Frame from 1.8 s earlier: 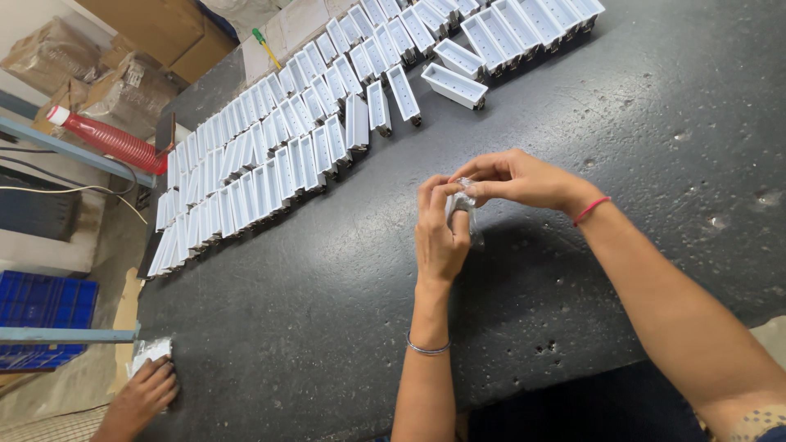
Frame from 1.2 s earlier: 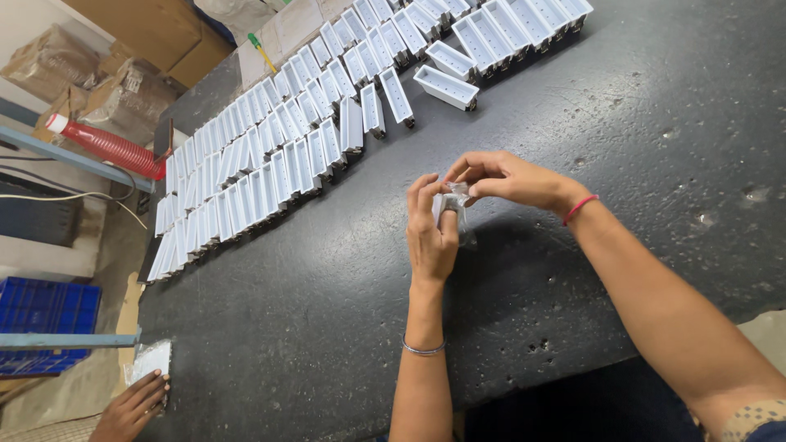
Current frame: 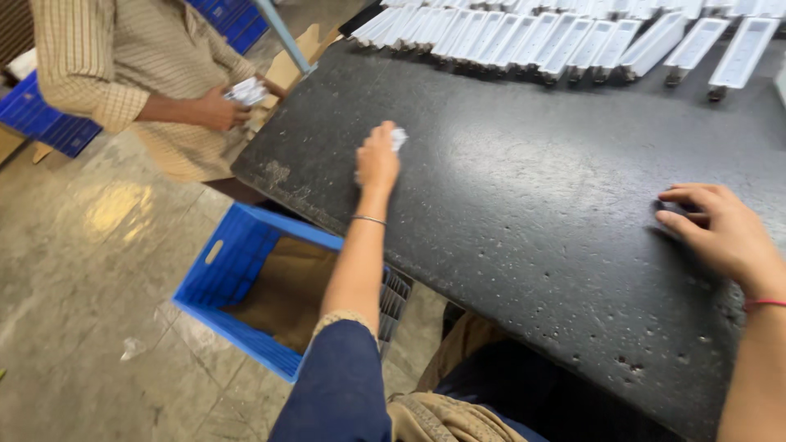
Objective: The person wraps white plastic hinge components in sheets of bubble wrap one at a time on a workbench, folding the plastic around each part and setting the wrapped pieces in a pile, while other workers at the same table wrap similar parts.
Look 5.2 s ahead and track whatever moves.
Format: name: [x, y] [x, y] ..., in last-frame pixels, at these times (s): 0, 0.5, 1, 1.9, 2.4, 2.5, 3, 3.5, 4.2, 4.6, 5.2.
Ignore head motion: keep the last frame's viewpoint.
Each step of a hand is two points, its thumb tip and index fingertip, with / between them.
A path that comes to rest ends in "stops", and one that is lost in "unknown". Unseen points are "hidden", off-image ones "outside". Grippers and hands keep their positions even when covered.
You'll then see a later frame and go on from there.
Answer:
white plastic part in clear wrap: [393, 142] [197, 48] stops
pair of white plastic parts: outside outside outside [782, 135] [782, 225] [772, 231] hidden hidden hidden hidden hidden
left hand: [391, 128]/[394, 111] [575, 163]/[556, 124] [589, 143]/[575, 113] [598, 145]/[597, 135] [606, 147]/[606, 138] [604, 142]/[606, 132] [601, 106]/[612, 107] [596, 104]/[610, 102] [582, 104]/[595, 101] [577, 106]/[591, 108] [570, 104]/[591, 102]
right hand: [658, 213]/[662, 196] [648, 202]/[652, 185] [692, 152]/[725, 121] [738, 175]/[768, 165] [752, 272]/[775, 246] [724, 205]/[753, 180] [636, 116]/[644, 92] [640, 100]/[652, 104] [587, 124]/[598, 121] [635, 91]/[648, 84] [609, 109]/[622, 117]

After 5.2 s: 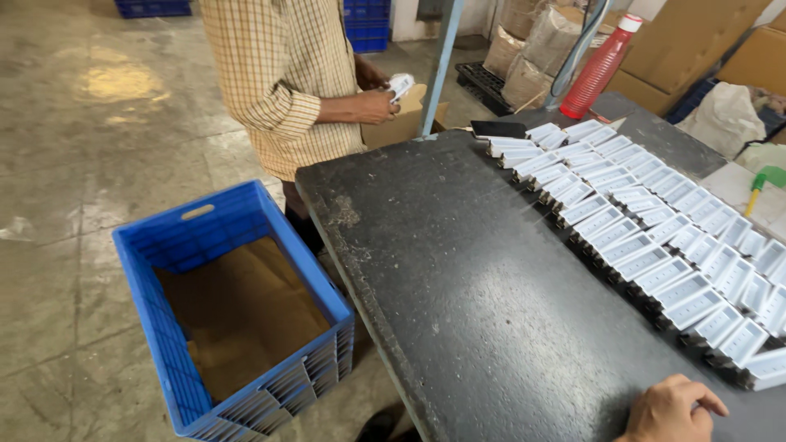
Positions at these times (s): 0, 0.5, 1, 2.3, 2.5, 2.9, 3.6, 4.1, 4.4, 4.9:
left hand: [709, 402]/[735, 419] [690, 386]/[710, 400] [688, 387]/[707, 398] [740, 435]/[731, 427] outside outside outside outside outside outside
right hand: [707, 406]/[714, 420] [713, 394]/[710, 406] [700, 392]/[695, 395] outside outside outside outside outside outside outside

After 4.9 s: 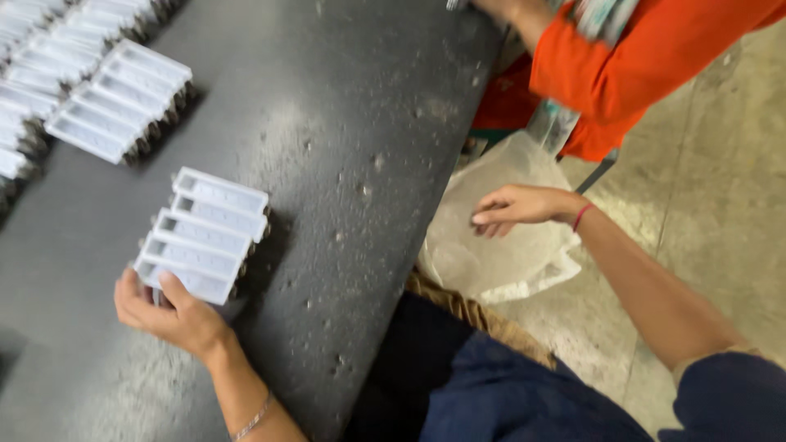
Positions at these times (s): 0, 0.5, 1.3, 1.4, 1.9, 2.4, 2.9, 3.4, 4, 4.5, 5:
white plastic hinge part: [182, 280] [182, 280] [182, 280] [182, 280] [182, 280] [182, 280] [182, 280] [182, 280] [178, 260] [184, 305] [195, 288]
clear plastic wrap: hidden hidden [527, 237] [530, 226] [292, 206] [113, 296] [2, 345] [95, 295] [61, 336] [37, 385] [86, 344]
left hand: [165, 279]/[131, 271] [138, 288]/[119, 278] [142, 286]/[130, 277] [144, 284]/[132, 275] [110, 320]/[99, 313] [60, 342]/[73, 324] [39, 359]/[44, 353] [66, 342]/[53, 350] [73, 372]/[8, 359] [65, 402]/outside [140, 323]/[99, 282]
right hand: [477, 217]/[475, 225] [499, 230]/[511, 230] [498, 212]/[483, 207] [512, 207]/[494, 197] [331, 222]/[270, 177] [153, 288]/[95, 251] [136, 290]/[115, 272] [149, 293]/[128, 244] [168, 281]/[157, 260] [202, 304]/[191, 292] [163, 283]/[168, 282]

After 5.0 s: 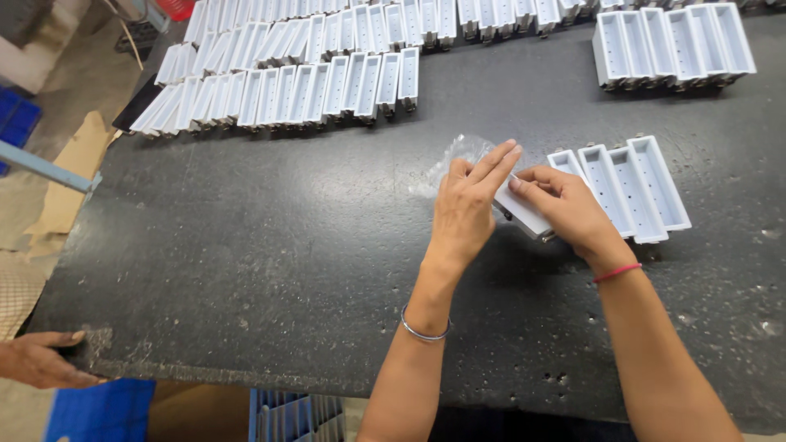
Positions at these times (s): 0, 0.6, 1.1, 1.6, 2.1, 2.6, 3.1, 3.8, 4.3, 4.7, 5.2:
white plastic hinge part: [518, 206] [517, 200] [494, 175] [463, 216] [462, 239] [479, 230] [481, 213] [486, 199] [500, 217] [490, 216] [502, 210]
clear plastic wrap: [457, 166] [460, 181] [488, 175] [465, 220] [469, 237] [483, 224] [473, 207] [487, 186] [502, 207] [488, 208] [496, 202]
left hand: [482, 189]/[512, 147] [494, 203]/[533, 155] [516, 219]/[552, 154] [506, 201]/[502, 139] [480, 239]/[471, 180] [489, 192]/[484, 177] [414, 148]/[419, 178] [491, 186]/[483, 161] [511, 207]/[510, 170] [456, 184]/[450, 181] [478, 226]/[481, 169]
right hand: [518, 183]/[511, 181] [534, 190]/[515, 183] [516, 192]/[501, 190] [506, 234]/[484, 208] [499, 214]/[485, 216] [528, 166]/[530, 140] [489, 191]/[475, 195] [513, 174]/[512, 158] [530, 172]/[527, 163] [546, 167]/[536, 161] [537, 162]/[535, 158]

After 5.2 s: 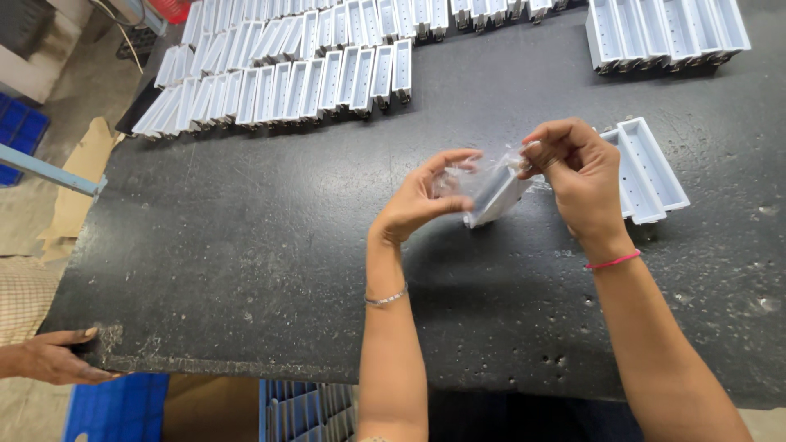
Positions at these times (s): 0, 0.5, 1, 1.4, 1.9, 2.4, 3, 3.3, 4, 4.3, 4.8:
white plastic hinge part: [496, 194] [485, 203] [489, 208] [485, 201] [487, 196] [497, 195] [494, 195] stops
left hand: [473, 211]/[476, 155] [484, 187]/[484, 140] [493, 176]/[491, 159] [494, 173]/[491, 160] [504, 193]/[496, 159] [510, 196]/[524, 163] [509, 194]/[514, 163] [511, 195]/[516, 163] [512, 195]/[513, 161] [502, 191]/[503, 160] [506, 192]/[508, 160]
right hand: [529, 145]/[527, 141] [520, 161]/[516, 157] [522, 158]/[507, 157] [507, 173]/[506, 148] [514, 167]/[507, 143] [528, 158]/[523, 146] [535, 184]/[518, 155] [529, 173]/[518, 153] [526, 164]/[520, 150] [537, 170]/[522, 152] [532, 176]/[522, 156]

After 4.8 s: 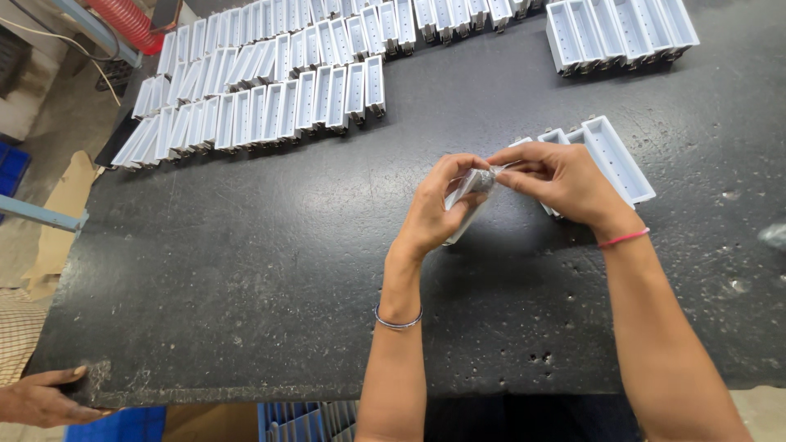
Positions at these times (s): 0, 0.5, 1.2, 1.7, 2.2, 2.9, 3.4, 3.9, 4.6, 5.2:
white plastic hinge part: [468, 203] [468, 201] [427, 193] [437, 182] [362, 238] [108, 299] [100, 295] hidden hidden hidden
clear plastic wrap: [470, 198] [472, 197] [429, 188] [437, 180] [362, 238] [108, 299] [100, 295] hidden hidden hidden
bunch of wrapped white parts: hidden hidden [760, 227] [559, 185] [382, 215] [135, 293] [137, 289] hidden hidden hidden
left hand: [483, 196]/[482, 166] [481, 196]/[486, 164] [431, 176]/[420, 155] [410, 152]/[450, 150] [372, 219]/[368, 182] [155, 275]/[80, 242] [114, 251]/[112, 261] [253, 212]/[229, 184] [421, 209]/[419, 182] [440, 195]/[420, 163]
right hand: [507, 179]/[496, 160] [501, 167]/[493, 149] [732, 260]/outside [555, 184]/[551, 161] [394, 194]/[380, 188] [408, 278]/[398, 252] [387, 290]/[383, 263] [368, 316]/[368, 287] [751, 438]/outside outside

